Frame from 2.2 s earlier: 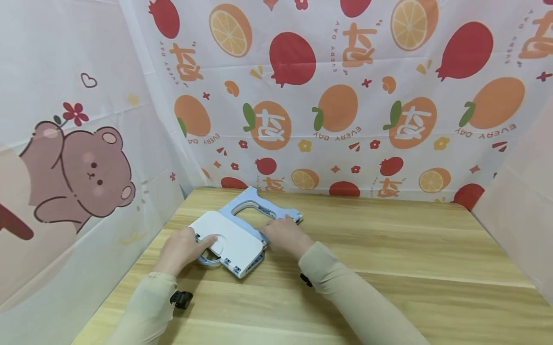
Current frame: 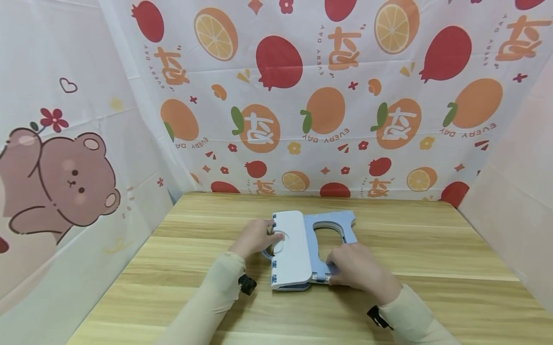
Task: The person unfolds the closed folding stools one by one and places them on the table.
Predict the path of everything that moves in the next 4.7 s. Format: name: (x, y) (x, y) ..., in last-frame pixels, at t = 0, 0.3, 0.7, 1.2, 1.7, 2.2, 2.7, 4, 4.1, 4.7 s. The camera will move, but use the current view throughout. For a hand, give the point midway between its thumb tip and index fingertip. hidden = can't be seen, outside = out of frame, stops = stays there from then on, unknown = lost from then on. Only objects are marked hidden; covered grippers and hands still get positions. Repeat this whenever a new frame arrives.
blue and white folding stool: (309, 249) (312, 249) (313, 248) (309, 243) (302, 234) (305, 225) (308, 217) (319, 216) stops
left hand: (264, 230) (266, 234) (263, 243) (260, 232) (254, 210) (261, 194) (273, 192) (300, 234) (302, 239) (306, 244)
right hand: (319, 282) (325, 280) (332, 280) (325, 275) (312, 269) (308, 262) (305, 258) stops

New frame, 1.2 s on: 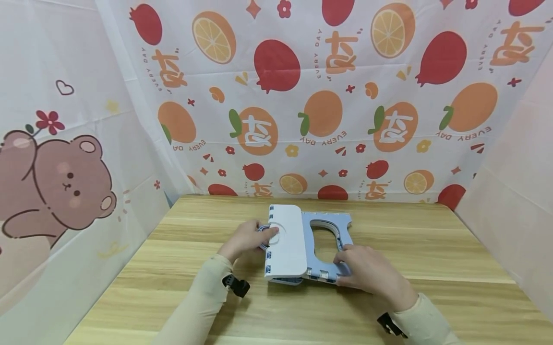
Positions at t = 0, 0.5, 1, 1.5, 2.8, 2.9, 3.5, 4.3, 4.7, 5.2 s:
blue and white folding stool: (307, 245) (300, 237) (303, 227) (306, 220) (317, 218) (317, 218) (317, 219) (318, 220) stops
left hand: (258, 235) (252, 212) (258, 197) (271, 195) (298, 237) (299, 242) (304, 247) (295, 247) (291, 247) (287, 249)
right hand: (323, 278) (310, 272) (306, 265) (303, 261) (301, 258) (302, 257) (303, 257) (315, 258) (321, 258) (326, 259)

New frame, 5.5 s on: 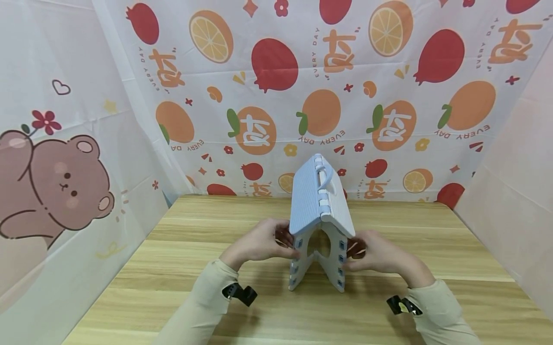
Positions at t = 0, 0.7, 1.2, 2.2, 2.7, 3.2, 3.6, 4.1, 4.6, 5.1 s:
left hand: (284, 249) (282, 253) (283, 252) (281, 186) (296, 181) (299, 187) (298, 189) (297, 191) unknown
right hand: (327, 260) (331, 259) (332, 258) (343, 203) (325, 195) (324, 196) stops

